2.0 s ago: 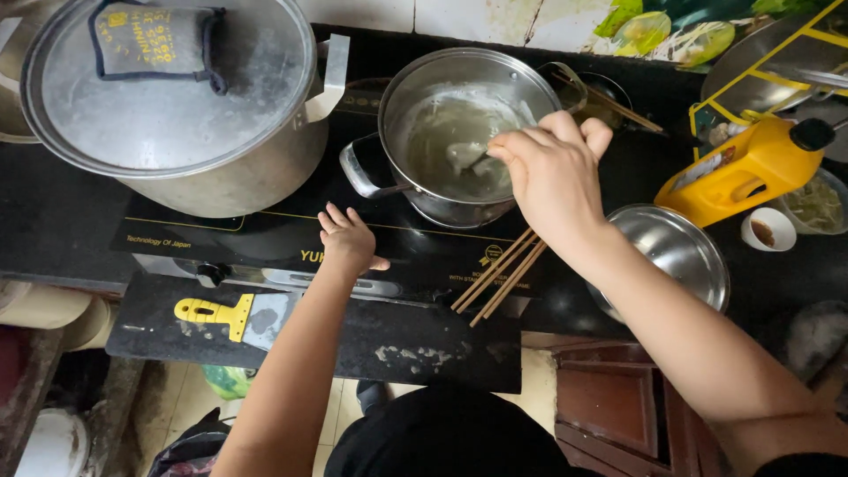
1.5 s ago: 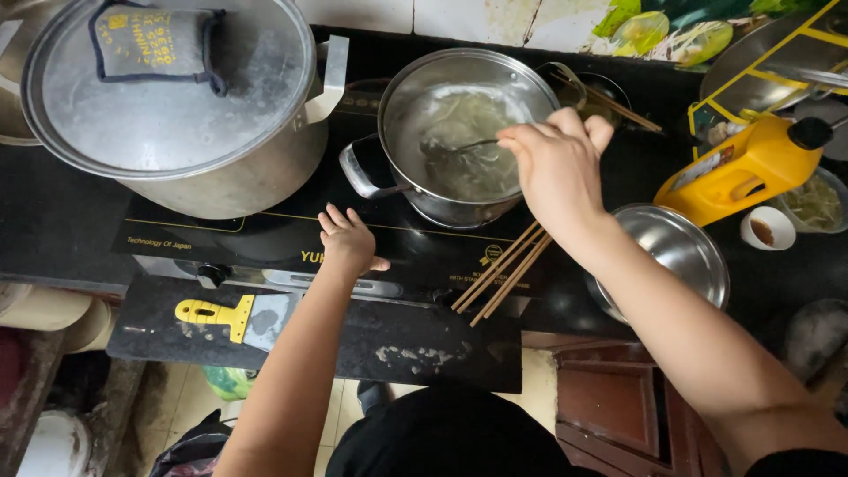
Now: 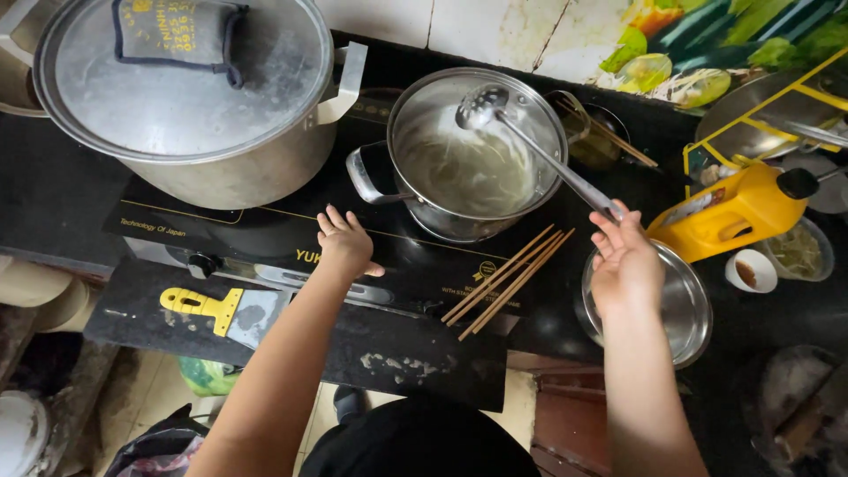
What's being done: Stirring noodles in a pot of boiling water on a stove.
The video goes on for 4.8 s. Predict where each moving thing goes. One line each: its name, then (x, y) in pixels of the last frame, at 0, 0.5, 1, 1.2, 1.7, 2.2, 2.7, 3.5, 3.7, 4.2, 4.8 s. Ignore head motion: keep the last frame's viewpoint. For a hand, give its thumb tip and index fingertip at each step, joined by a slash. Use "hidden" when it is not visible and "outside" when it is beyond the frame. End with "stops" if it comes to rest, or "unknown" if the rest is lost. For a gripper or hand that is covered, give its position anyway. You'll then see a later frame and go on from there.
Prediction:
metal slotted ladle: (541, 152) (517, 184) (537, 161) (529, 168) (511, 180) (494, 153) (527, 130) (578, 113) (585, 118) (520, 131) (441, 154)
right hand: (640, 213)/(616, 201) (598, 201)/(586, 194) (621, 208)/(608, 198) (610, 218)/(599, 218) (560, 192)/(575, 188) (533, 156)/(531, 153) (583, 151)/(582, 139) (643, 165)/(646, 150) (632, 167)/(640, 150) (526, 159)/(525, 147) (457, 182)/(443, 175)

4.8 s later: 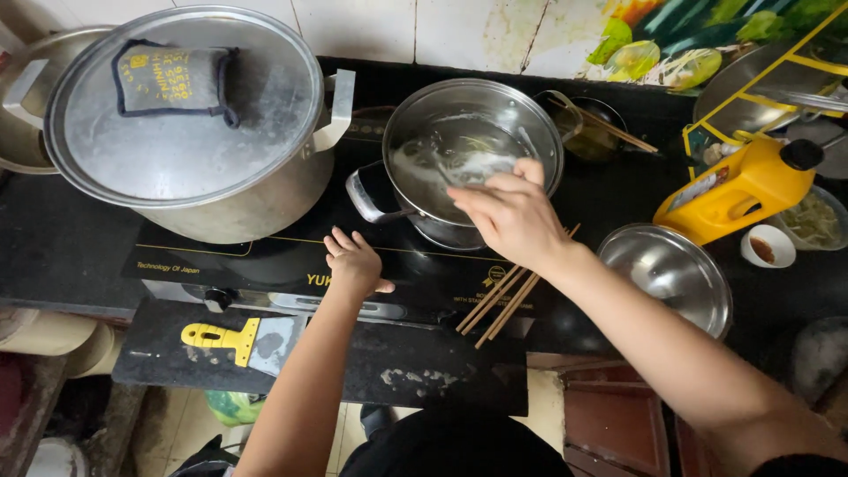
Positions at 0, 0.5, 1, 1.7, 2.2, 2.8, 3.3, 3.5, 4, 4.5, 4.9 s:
metal slotted ladle: (444, 172) (508, 223) (510, 120) (548, 167) (533, 149) (456, 135) (460, 207) (501, 224) (497, 140) (513, 177) (505, 167)
right hand: (461, 198)/(448, 193) (573, 249)/(558, 251) (563, 141)/(553, 151) (580, 192)/(577, 186) (561, 195)/(547, 181) (481, 164)/(468, 158) (503, 238)/(490, 237) (553, 250)/(538, 246) (523, 168)/(511, 163) (559, 227)/(541, 223) (533, 201)/(517, 198)

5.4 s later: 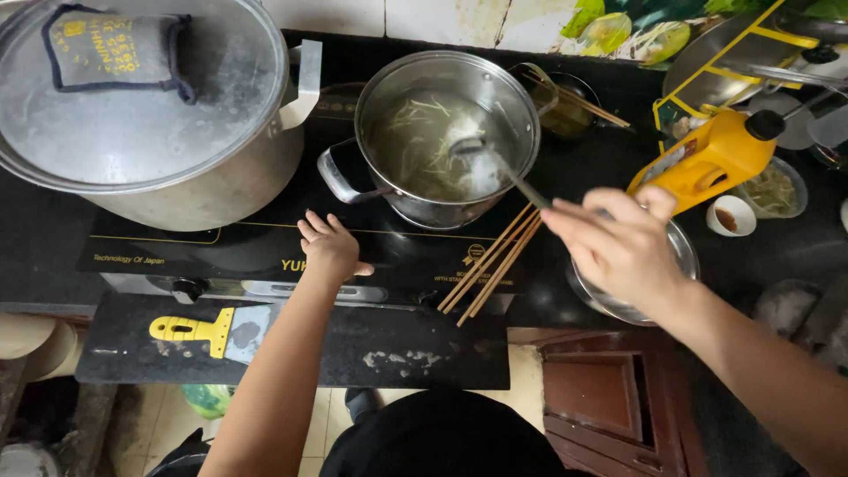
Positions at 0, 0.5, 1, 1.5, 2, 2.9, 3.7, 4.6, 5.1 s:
metal slotted ladle: (509, 172) (496, 153) (514, 160) (518, 134) (502, 182) (425, 164) (500, 116) (513, 185) (513, 81)
right hand: (566, 219)/(542, 217) (536, 178)/(523, 182) (566, 181)/(550, 181) (543, 148)/(539, 141) (544, 186)/(535, 181) (456, 180)/(446, 187) (533, 132)/(526, 133) (575, 187)/(557, 198) (550, 99)/(546, 93)

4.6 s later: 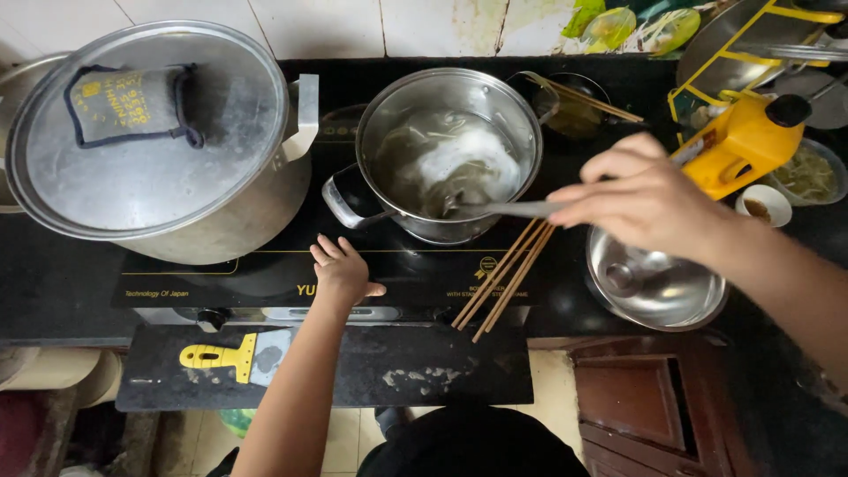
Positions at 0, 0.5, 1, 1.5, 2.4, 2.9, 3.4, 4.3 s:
metal slotted ladle: (514, 208) (508, 103) (519, 170) (494, 153) (516, 125) (522, 126) (510, 160) (523, 137)
right hand: (578, 206)/(560, 219) (548, 118)/(542, 113) (560, 171)/(557, 170) (532, 160)/(530, 153) (548, 142)/(538, 135) (552, 143)/(549, 136) (560, 150)/(555, 137) (554, 144)/(557, 136)

